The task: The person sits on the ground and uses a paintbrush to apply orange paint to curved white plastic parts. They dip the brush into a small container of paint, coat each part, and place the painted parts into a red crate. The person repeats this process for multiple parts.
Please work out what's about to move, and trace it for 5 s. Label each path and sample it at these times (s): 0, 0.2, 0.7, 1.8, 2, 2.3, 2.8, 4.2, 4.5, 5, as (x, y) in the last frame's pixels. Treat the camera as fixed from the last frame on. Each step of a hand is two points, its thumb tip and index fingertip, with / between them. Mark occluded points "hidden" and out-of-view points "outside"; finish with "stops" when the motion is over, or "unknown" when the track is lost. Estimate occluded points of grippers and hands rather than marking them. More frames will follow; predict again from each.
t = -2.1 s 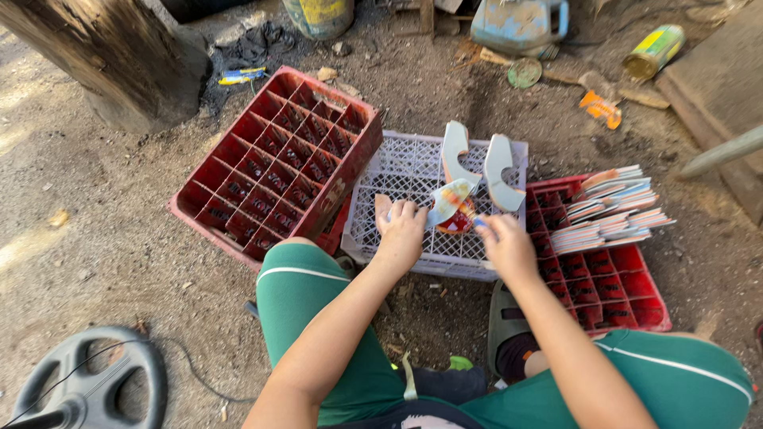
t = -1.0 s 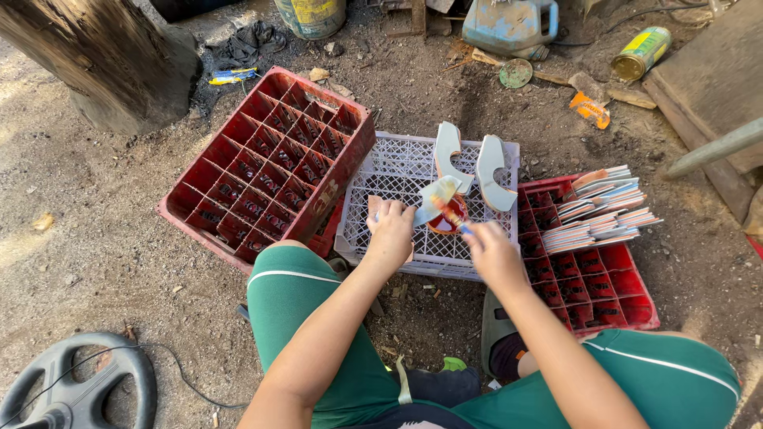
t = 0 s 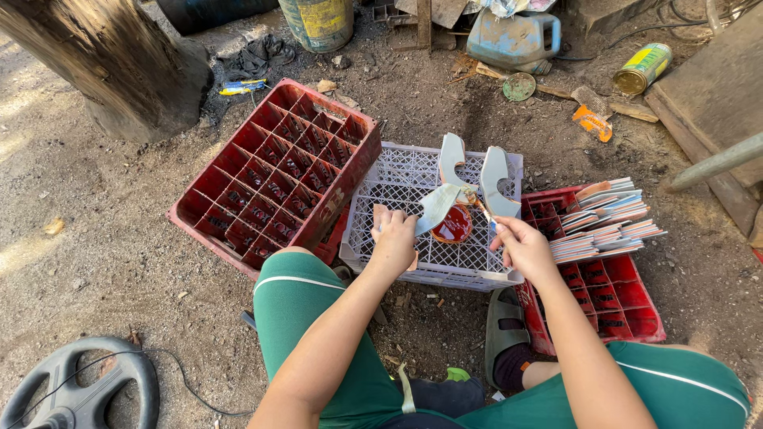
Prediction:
small paintbrush with blue handle: (486, 214) (474, 228) (476, 219) (487, 214) (462, 228) (465, 231) (483, 231) (462, 222) (454, 229) (470, 223)
curved white plastic part: (433, 209) (431, 206) (443, 211) (449, 217) (444, 209) (438, 205) (439, 203) (427, 219) (430, 221) (420, 213)
left hand: (412, 248)/(415, 221) (411, 243)/(414, 217) (419, 243)/(423, 212) (419, 246)/(432, 218) (423, 241)/(425, 216) (418, 238)/(420, 212) (407, 237)/(419, 212) (403, 230)/(427, 238) (408, 232)/(429, 239) (395, 229)/(417, 231)
right hand: (499, 227)/(490, 219) (488, 240)/(482, 231) (481, 239)/(482, 229) (487, 230)/(490, 221) (473, 247)/(472, 235) (478, 247)/(475, 233) (494, 241)/(489, 238) (469, 242)/(470, 235) (468, 244)/(467, 238) (476, 239)/(477, 231)

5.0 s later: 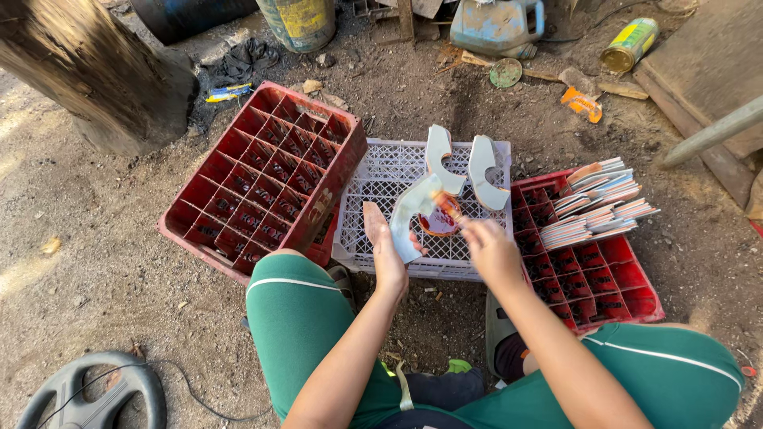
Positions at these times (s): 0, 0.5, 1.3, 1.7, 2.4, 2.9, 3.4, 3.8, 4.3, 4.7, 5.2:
small paintbrush with blue handle: (457, 216) (454, 217) (483, 206) (481, 209) (521, 200) (461, 216) (455, 219) (475, 205) (469, 232) (502, 203) (498, 205)
curved white plastic part: (407, 209) (412, 214) (416, 216) (404, 211) (401, 201) (425, 213) (425, 213) (426, 211) (408, 204) (430, 206) (439, 237)
left hand: (382, 226)/(405, 227) (389, 227)/(412, 233) (391, 225)/(418, 229) (379, 218)/(407, 223) (388, 215)/(411, 215) (406, 223)/(428, 225) (405, 222)/(428, 224) (405, 223)/(429, 224) (412, 226)/(422, 209) (417, 245)/(419, 214) (417, 233)/(437, 219)
right hand: (464, 231)/(464, 224) (468, 233)/(466, 223) (494, 216)/(488, 205) (508, 223)/(495, 212) (523, 199)/(513, 197) (471, 229)/(472, 218) (471, 231)/(469, 220) (486, 218)/(487, 207) (449, 236)/(447, 242) (475, 223)/(477, 224) (479, 227)/(481, 227)

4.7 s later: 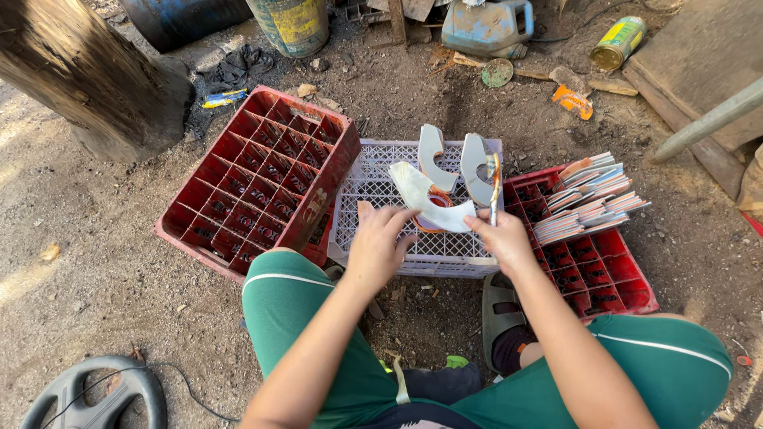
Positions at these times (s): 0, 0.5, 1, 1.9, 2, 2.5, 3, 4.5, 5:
small paintbrush with blue handle: (495, 200) (491, 202) (456, 218) (455, 220) (440, 233) (466, 215) (454, 221) (459, 213) (454, 220)
curved white plastic part: (423, 205) (433, 235) (420, 204) (427, 207) (427, 204) (434, 215) (423, 209) (435, 219) (424, 207)
left hand: (411, 243)/(412, 213) (411, 231)/(430, 217) (393, 231)/(395, 219) (405, 235)/(406, 220) (403, 234)/(405, 219) (400, 235)/(407, 223) (392, 231)/(401, 215) (399, 231)/(412, 219) (393, 231)/(399, 214)
right hand: (468, 220)/(470, 221) (473, 224)/(475, 225) (465, 228)/(466, 221) (461, 234)/(460, 227) (461, 237)/(458, 230) (472, 230)/(470, 222) (467, 232)/(465, 223) (472, 223)/(472, 215) (467, 228)/(468, 220)

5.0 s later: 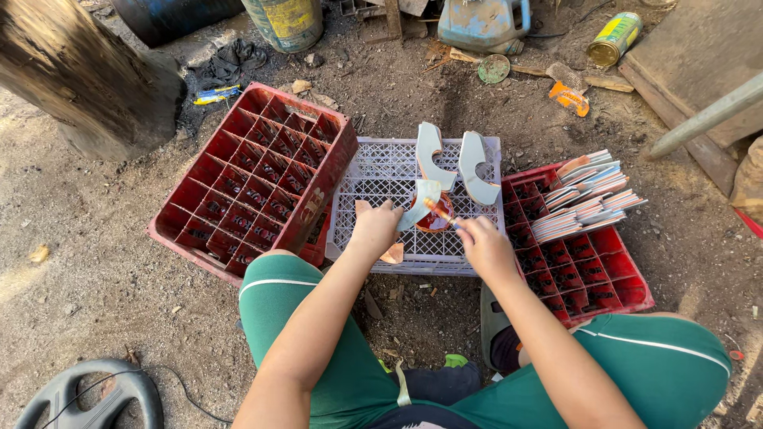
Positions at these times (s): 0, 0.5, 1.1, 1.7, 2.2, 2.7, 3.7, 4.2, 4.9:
small paintbrush with blue handle: (451, 220) (470, 207) (473, 201) (479, 187) (456, 211) (433, 226) (456, 209) (450, 226) (445, 218)
curved white plastic part: (421, 207) (429, 210) (390, 194) (393, 215) (398, 214) (409, 219) (405, 216) (393, 212) (411, 216)
left hand: (389, 232)/(396, 215) (388, 230)/(399, 215) (400, 213)/(387, 201) (380, 221)/(400, 217) (384, 220)/(404, 220) (395, 222)/(415, 225) (394, 225)/(412, 226) (382, 219)/(401, 215) (402, 227)/(419, 223)
right hand: (464, 228)/(465, 221) (474, 219)/(475, 211) (480, 212)/(478, 206) (488, 203)/(488, 188) (465, 222)/(458, 214) (449, 229)/(450, 220) (458, 223)/(459, 216) (460, 231)/(462, 229) (450, 225)/(453, 217)

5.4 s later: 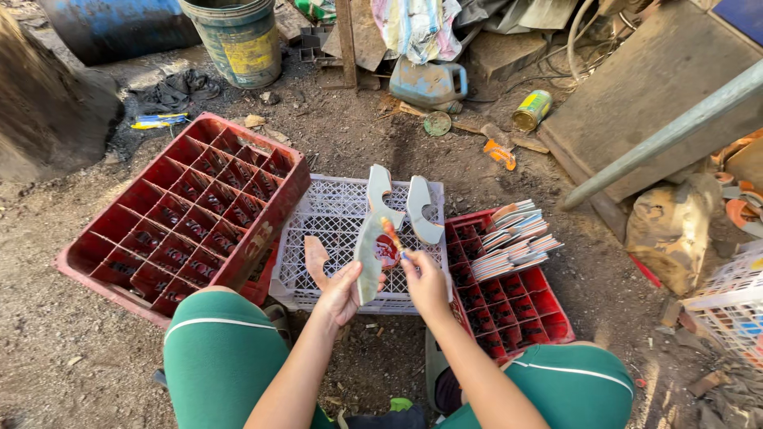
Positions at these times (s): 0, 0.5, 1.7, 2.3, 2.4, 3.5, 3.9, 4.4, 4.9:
small paintbrush with blue handle: (399, 248) (419, 246) (404, 251) (417, 241) (394, 256) (428, 236) (416, 242) (410, 244) (418, 242)
right hand: (409, 259)/(413, 252) (417, 258)/(420, 251) (413, 260)/(412, 251) (420, 254)/(422, 248) (413, 262)/(414, 254) (428, 248)/(430, 242) (425, 249)/(427, 242) (420, 252)/(422, 244) (412, 255)/(417, 250)

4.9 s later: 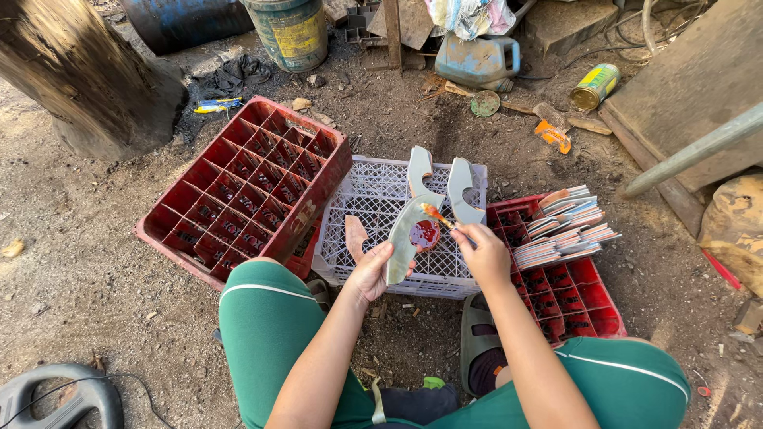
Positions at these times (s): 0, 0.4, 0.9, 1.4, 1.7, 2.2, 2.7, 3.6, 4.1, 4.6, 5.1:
small paintbrush with blue handle: (449, 225) (434, 235) (445, 229) (461, 225) (441, 232) (431, 231) (437, 238) hidden hidden hidden hidden
curved white plastic part: (401, 234) (400, 235) (399, 230) (395, 226) (342, 192) (304, 142) (260, 122) (228, 106) (247, 109) stops
left hand: (389, 242)/(407, 238) (388, 243)/(405, 238) (387, 240)/(405, 236) (380, 236)/(401, 230) (335, 214)/(330, 176) (289, 133)/(285, 128) (250, 103)/(250, 101) (253, 110)/(250, 104) (264, 111)/(260, 105) (228, 102)/(210, 85) (240, 98)/(226, 84)
right hand: (443, 237)/(449, 233) (443, 241)/(446, 235) (454, 236)/(457, 233) (462, 235)/(468, 228) (450, 246)/(455, 234) (449, 230)/(446, 228) (450, 244)/(446, 231) (222, 78)/(226, 72) (236, 105)/(240, 99) (230, 97)/(238, 91) (235, 94)/(233, 89)

